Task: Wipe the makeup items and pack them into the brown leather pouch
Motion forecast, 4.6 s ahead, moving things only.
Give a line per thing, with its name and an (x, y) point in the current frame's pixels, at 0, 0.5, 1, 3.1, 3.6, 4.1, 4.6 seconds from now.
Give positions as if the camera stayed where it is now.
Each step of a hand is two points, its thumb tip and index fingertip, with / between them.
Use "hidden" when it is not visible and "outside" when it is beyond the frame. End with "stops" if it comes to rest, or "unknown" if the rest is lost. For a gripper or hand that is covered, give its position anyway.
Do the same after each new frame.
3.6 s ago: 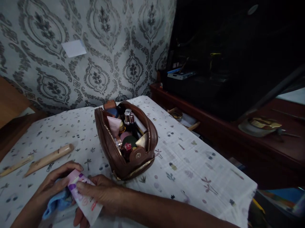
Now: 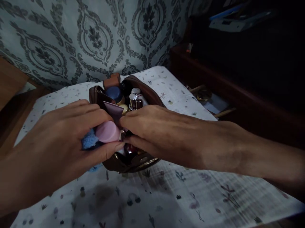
pink cream tube: (110, 134) (120, 142) (117, 141) (110, 136) stops
blue cloth: (90, 142) (95, 150) (92, 159) hidden hidden (27, 169) (73, 180)
slim cream-yellow tube with silver cap: (24, 145) (24, 145) (24, 145) (24, 145) (26, 145) (28, 146) (66, 156)
left hand: (124, 140)/(109, 132) (121, 151)/(118, 132) (105, 144)/(115, 140) unknown
right hand: (127, 136)/(133, 145) (130, 134)/(132, 141) (131, 126)/(126, 133) unknown

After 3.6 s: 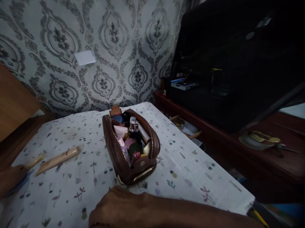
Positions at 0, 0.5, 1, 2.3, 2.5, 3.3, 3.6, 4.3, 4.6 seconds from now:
blue cloth: hidden (21, 193) (76, 199) (97, 179) (92, 168) (88, 178) (96, 181) (86, 179) (91, 188)
slim cream-yellow tube with silver cap: (33, 163) (31, 165) (74, 172) (91, 168) (98, 178) (93, 188) (97, 191) (91, 191) (96, 194)
right hand: outside (93, 219)/(87, 222) (95, 203)/(91, 185) (104, 190)/(96, 190) (106, 189)/(98, 190) (97, 192)/(95, 183) (94, 198)/(95, 186) (88, 202)/(94, 187) (91, 197)/(96, 185)

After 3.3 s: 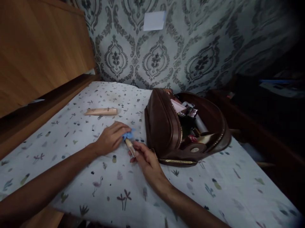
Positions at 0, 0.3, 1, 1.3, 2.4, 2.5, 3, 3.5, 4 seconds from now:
blue cloth: (127, 135) (132, 142) (124, 135) (125, 144) (121, 141) (121, 141) (120, 140) (120, 140) (127, 149)
slim cream-yellow tube with silver cap: (130, 146) (131, 149) (128, 146) (131, 151) (129, 149) (129, 149) (130, 147) (131, 148) (136, 151)
left hand: (124, 135)/(132, 133) (129, 141)/(134, 140) (121, 134)/(129, 134) (124, 146)/(133, 144) (121, 143)/(126, 142) (121, 143)/(126, 141) (120, 143)/(127, 140) (121, 142)/(127, 141) (125, 149)/(137, 146)
right hand: (133, 150)/(130, 143) (131, 153)/(129, 145) (131, 152)/(130, 145) (134, 149)/(132, 145) (133, 150)/(134, 144) (129, 154)/(134, 144) (136, 146)/(134, 149) (130, 149)/(134, 156) (141, 144)/(135, 155)

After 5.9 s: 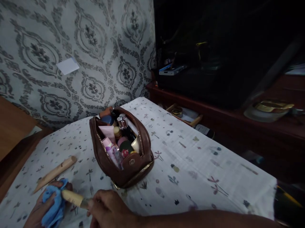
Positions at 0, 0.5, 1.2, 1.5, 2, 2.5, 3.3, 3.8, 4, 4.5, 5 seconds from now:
blue cloth: (54, 203) (54, 205) (66, 204) (68, 205) (66, 205) (68, 207) (72, 206) (72, 206) (71, 208) stops
slim cream-yellow tube with silver cap: (75, 199) (71, 208) (109, 123) (113, 133) (110, 138) (108, 139) (112, 137) (105, 131) (103, 118) (113, 119) (113, 118)
left hand: (62, 196)/(57, 185) (61, 192)/(65, 176) (71, 187)/(78, 178) (72, 190)/(82, 179) (68, 193)/(81, 181) (73, 193)/(83, 182) (74, 191)/(86, 180) (74, 192)/(85, 179) (74, 193)/(86, 180) (74, 191)/(87, 179) (75, 194)/(87, 181)
right hand: (89, 205)/(87, 216) outside (118, 138)/(120, 125) (123, 136)/(122, 132) (117, 142)/(121, 138) (113, 143)/(116, 143) (117, 141)/(112, 141) (114, 140)/(111, 141) (115, 129)/(108, 119) (125, 124)/(122, 120) (122, 122)/(122, 118)

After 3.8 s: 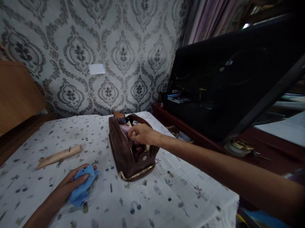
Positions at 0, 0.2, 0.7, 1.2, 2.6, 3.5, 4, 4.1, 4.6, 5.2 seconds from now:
blue cloth: (83, 185) (83, 186) (83, 185) (83, 186) (84, 188) (84, 186) (47, 162) (40, 158) (67, 156) (86, 188)
slim cream-yellow tube with silver cap: (130, 129) (136, 119) (139, 122) (139, 121) (138, 122) (144, 134) stops
large beige foundation tube: (60, 156) (60, 156) (60, 156) (60, 156) (60, 156) (60, 156) (60, 156) (60, 156) (71, 153) (91, 180)
right hand: (133, 138)/(128, 138) (139, 130)/(133, 121) (146, 128)/(141, 124) (142, 126)/(140, 123) (141, 128)/(140, 120) (144, 126)/(143, 129) (140, 130)/(137, 129) (135, 141)/(129, 138) (94, 184)/(88, 182) (92, 180)/(95, 174)

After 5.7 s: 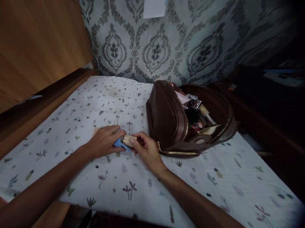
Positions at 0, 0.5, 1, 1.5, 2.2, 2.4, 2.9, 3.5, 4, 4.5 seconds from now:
blue cloth: (119, 142) (117, 143) (118, 142) (118, 144) (117, 143) (118, 144) (118, 146) (104, 133) (114, 139) (111, 142)
left hand: (128, 147)/(124, 137) (125, 145)/(122, 134) (125, 143)/(121, 133) (125, 146)/(122, 134) (126, 149)/(123, 135) (127, 149)/(126, 134) (123, 145)/(127, 133) (111, 132)/(107, 129) (119, 136)/(120, 126) (119, 142)/(122, 131)
right hand: (130, 139)/(131, 140) (126, 145)/(131, 129) (129, 145)/(128, 129) (135, 136)/(131, 132) (129, 141)/(129, 135) (130, 141)/(130, 141) (130, 140)/(132, 145) (134, 138)/(133, 129) (134, 138)/(135, 129) (133, 145)/(130, 135)

